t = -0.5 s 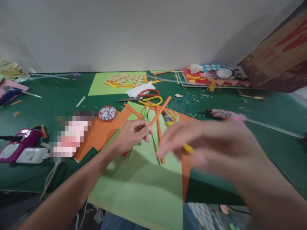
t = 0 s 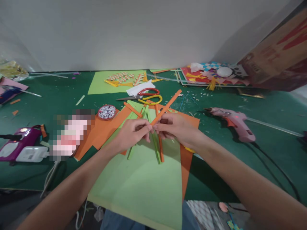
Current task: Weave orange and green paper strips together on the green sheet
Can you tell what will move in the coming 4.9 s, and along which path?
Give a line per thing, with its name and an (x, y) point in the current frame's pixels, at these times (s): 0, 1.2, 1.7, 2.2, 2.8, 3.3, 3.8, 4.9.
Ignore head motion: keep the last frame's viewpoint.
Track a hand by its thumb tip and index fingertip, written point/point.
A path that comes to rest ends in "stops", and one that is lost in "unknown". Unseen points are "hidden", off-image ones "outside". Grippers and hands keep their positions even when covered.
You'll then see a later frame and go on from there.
long orange paper strip: (159, 117) (157, 124) (155, 125) (155, 124) (154, 125) (152, 126) (147, 131) (137, 141)
right hand: (151, 127)/(155, 131) (160, 126)/(164, 131) (152, 125)/(155, 131) (151, 126)/(155, 130) (153, 123)/(156, 129) (153, 125)/(155, 130) (151, 131)/(155, 133) (155, 127)/(164, 131)

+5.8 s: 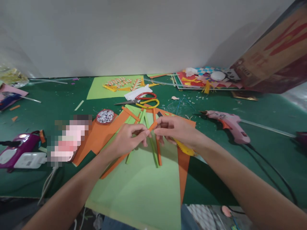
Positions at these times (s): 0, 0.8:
right hand: (151, 131)/(155, 133) (158, 136)/(158, 135)

